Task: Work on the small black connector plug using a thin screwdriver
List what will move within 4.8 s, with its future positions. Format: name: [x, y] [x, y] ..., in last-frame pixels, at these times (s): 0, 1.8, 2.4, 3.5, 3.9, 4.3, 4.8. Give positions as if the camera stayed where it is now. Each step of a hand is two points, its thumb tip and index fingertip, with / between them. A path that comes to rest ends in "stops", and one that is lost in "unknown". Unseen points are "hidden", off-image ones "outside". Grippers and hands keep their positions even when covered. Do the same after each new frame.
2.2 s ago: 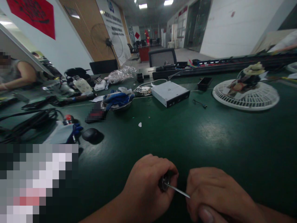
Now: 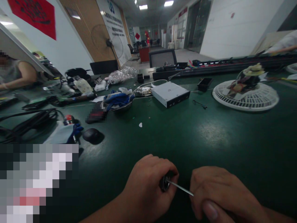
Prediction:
thin amber-handled screwdriver: hidden [191, 198] [193, 198] [191, 189] [192, 201] [189, 196] [188, 194]

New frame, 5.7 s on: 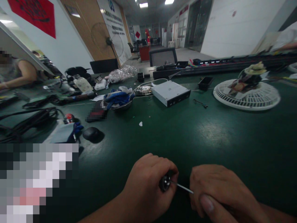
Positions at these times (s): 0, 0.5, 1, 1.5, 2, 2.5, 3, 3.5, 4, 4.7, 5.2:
black cylindrical connector plug: [165, 183] [164, 183] [165, 182] [162, 170] [149, 157] [147, 150] [162, 155] [160, 159] [161, 159] [167, 166] [169, 162]
thin amber-handled screwdriver: [192, 192] [192, 191] [191, 189] [206, 182] [205, 168] [204, 167] [204, 165] [204, 156] [194, 159] [196, 160] [202, 159]
left hand: [171, 177]/[176, 178] [170, 176]/[176, 178] [172, 177]/[177, 178] [166, 175]/[173, 156] [152, 163]/[156, 147] [147, 153]/[153, 143] [169, 163]/[169, 158] [164, 166]/[176, 155] [163, 163]/[175, 155] [169, 167]/[176, 156] [169, 172]/[177, 155]

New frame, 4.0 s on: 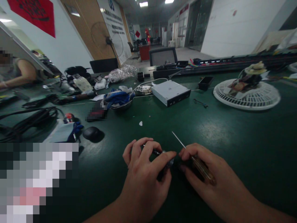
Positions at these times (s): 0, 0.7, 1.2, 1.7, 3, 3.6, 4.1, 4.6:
black cylindrical connector plug: [161, 159] [167, 165] [169, 161] [166, 160] [168, 172] stops
thin amber-handled screwdriver: [194, 159] [196, 159] [202, 158] [204, 159] [202, 159] [203, 164] stops
small metal connector insert: hidden hidden hidden hidden [187, 167] [187, 165] [180, 170] hidden
left hand: [163, 162]/[176, 155] [169, 166]/[176, 156] [169, 171]/[177, 154] [164, 172]/[174, 154] [167, 175]/[171, 162] [167, 175]/[173, 165] [167, 176]/[173, 164] [167, 176]/[174, 169]
right hand: [186, 167]/[183, 164] [189, 170]/[188, 166] [191, 162]/[191, 165] [188, 166]/[193, 164] [185, 174]/[192, 166] [187, 172]/[192, 172] [187, 174]/[193, 172] [187, 176]/[193, 172]

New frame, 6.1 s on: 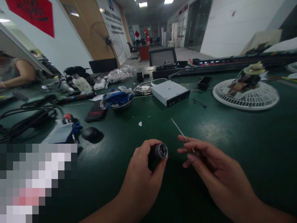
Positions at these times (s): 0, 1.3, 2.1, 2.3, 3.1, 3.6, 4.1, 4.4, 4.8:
black cylindrical connector plug: [158, 153] [159, 152] [161, 155] [160, 155] [161, 158] [162, 160] [160, 159] stops
thin amber-handled screwdriver: [194, 151] [200, 154] [202, 156] [201, 155] [201, 159] [201, 163] [197, 165] [205, 159] [210, 150]
small metal connector insert: hidden hidden hidden hidden hidden hidden [181, 166] [181, 166] [186, 162]
left hand: [161, 157]/[163, 148] [163, 156]/[164, 146] [163, 160]/[167, 149] [163, 160]/[166, 150] [162, 161]/[166, 152] [163, 162]/[168, 154] [161, 163]/[166, 154] [162, 161]/[166, 152] [163, 160]/[165, 151]
right hand: [190, 156]/[184, 146] [199, 160]/[210, 145] [216, 157]/[205, 158] [214, 153]/[203, 155] [214, 158]/[205, 160] [212, 165]/[203, 167] [210, 167]/[201, 169] [206, 165]/[212, 164] [201, 154]/[193, 147]

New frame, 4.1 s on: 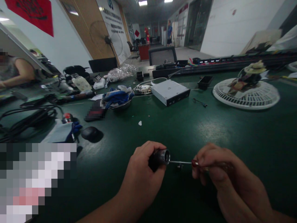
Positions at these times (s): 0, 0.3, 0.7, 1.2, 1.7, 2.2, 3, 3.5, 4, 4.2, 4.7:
black cylindrical connector plug: [160, 158] [159, 156] [159, 156] [160, 155] [166, 164] [170, 171] [178, 182] [171, 167] [160, 153] [161, 154] [161, 156]
thin amber-handled screwdriver: [197, 164] [205, 159] [210, 149] [194, 150] [213, 151] [208, 151] [197, 149] [204, 146] [206, 161] [202, 156] [203, 161]
small metal connector insert: [181, 165] [181, 165] [185, 162] [189, 159] [183, 168] [180, 168] hidden hidden hidden hidden hidden
left hand: [160, 162]/[166, 154] [162, 160]/[166, 152] [162, 159]/[165, 151] [162, 159]/[166, 151] [166, 169]/[174, 160] [172, 175]/[180, 167] [175, 176]/[189, 176] [173, 170]/[179, 159] [166, 159]/[165, 146] [166, 159]/[165, 148] [164, 161]/[167, 152]
right hand: [210, 167]/[201, 168] [206, 165]/[212, 163] [201, 153]/[193, 146] [192, 166]/[184, 155] [188, 173]/[207, 166] [186, 172]/[201, 165] [184, 177]/[187, 158] [202, 156]/[193, 147] [240, 163]/[207, 163] [217, 156]/[196, 157] [222, 161]/[200, 164]

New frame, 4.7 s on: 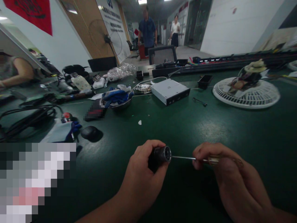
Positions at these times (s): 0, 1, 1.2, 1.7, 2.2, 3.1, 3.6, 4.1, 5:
right hand: [222, 160]/[200, 163] [226, 163]/[203, 167] [222, 163]/[200, 162] [223, 164]/[203, 166] [221, 164]/[201, 167] [206, 166]/[193, 152] [217, 166]/[202, 167] [216, 166]/[201, 166] [215, 166]/[199, 169]

